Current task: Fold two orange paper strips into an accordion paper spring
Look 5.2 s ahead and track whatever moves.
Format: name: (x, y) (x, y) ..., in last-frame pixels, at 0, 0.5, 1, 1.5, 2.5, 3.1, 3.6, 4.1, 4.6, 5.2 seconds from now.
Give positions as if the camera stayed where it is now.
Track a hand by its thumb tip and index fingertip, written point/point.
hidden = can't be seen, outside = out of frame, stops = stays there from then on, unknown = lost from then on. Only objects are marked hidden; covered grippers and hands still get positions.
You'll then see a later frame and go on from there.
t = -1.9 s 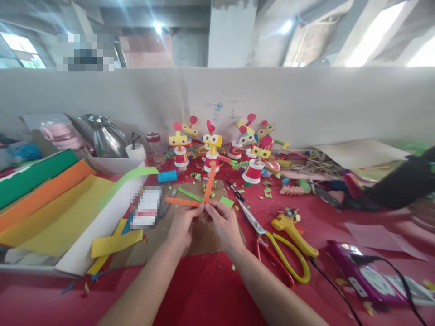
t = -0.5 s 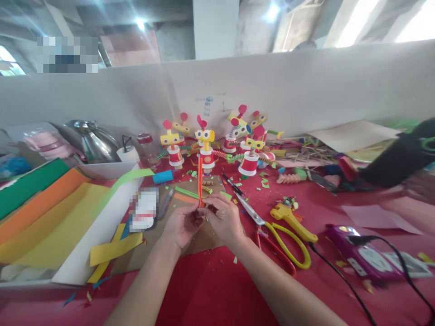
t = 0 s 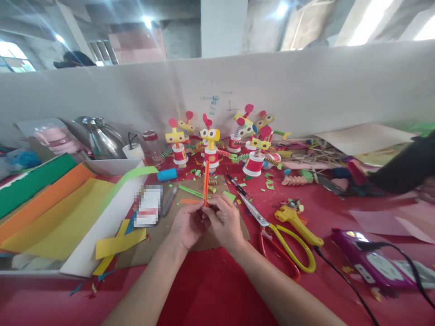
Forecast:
left hand: (204, 202)/(204, 203) (205, 200)/(202, 202) (213, 203)/(212, 202) (212, 202)/(212, 202) (208, 202)/(207, 204) (209, 199)/(211, 206) (207, 199)/(209, 202) (206, 202)/(206, 206) stops
right hand: (206, 207)/(204, 207) (206, 204)/(202, 202) (211, 197)/(208, 203) (212, 197)/(207, 201) (209, 200)/(204, 199) (210, 201)/(206, 204) (206, 204)/(204, 201) stops

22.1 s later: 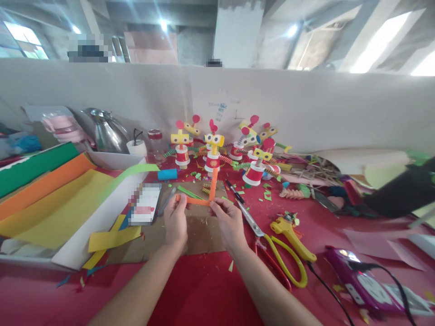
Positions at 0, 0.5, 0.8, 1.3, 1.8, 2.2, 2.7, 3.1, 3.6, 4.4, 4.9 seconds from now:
left hand: (187, 195)/(189, 204) (206, 205)/(204, 202) stops
right hand: (212, 202)/(210, 201) (208, 203)/(207, 202) (210, 202)/(209, 201) (207, 208)/(208, 203) (207, 207)/(205, 204) (208, 203)/(207, 202) (207, 202)/(203, 209) (208, 204)/(206, 206) (208, 204)/(205, 199) stops

